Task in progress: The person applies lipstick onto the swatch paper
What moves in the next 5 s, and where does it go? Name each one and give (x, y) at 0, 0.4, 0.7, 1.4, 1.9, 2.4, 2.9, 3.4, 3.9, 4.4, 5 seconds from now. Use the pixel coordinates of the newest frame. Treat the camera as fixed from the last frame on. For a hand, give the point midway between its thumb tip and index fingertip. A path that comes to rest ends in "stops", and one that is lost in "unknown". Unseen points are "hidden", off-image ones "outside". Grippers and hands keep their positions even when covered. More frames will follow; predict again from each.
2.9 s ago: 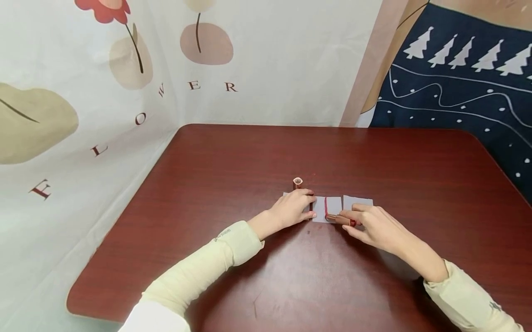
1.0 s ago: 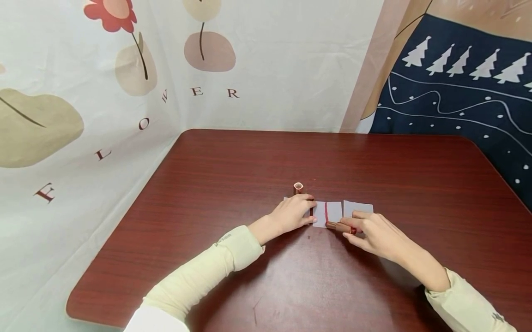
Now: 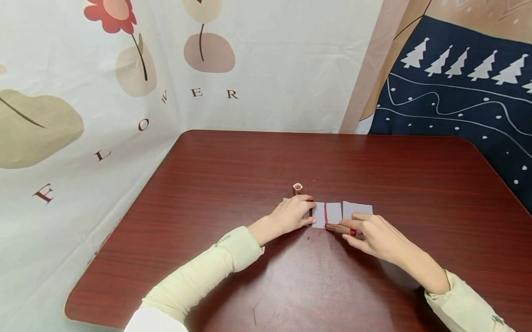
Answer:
gold and red lipstick tube: (341, 230) (341, 230) (341, 229) (341, 230) (340, 231) (340, 231) (340, 231) (340, 232) (353, 216) (383, 205) (376, 200)
right hand: (336, 233) (336, 233) (335, 232) (335, 233) (335, 234) (334, 235) (334, 235) (334, 235) (347, 219) (373, 208) (366, 201)

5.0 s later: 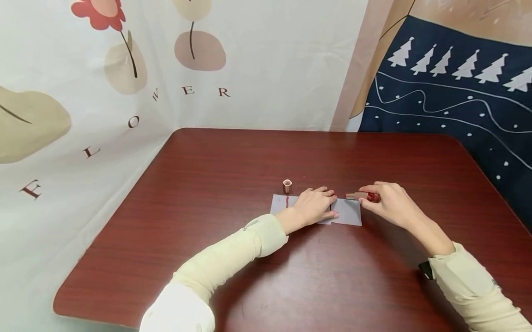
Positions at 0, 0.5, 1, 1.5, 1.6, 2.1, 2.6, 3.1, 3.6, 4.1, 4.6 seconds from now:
right hand: (354, 197) (351, 199) (350, 200) (350, 201) (350, 201) (350, 202) (350, 203) (350, 205) stops

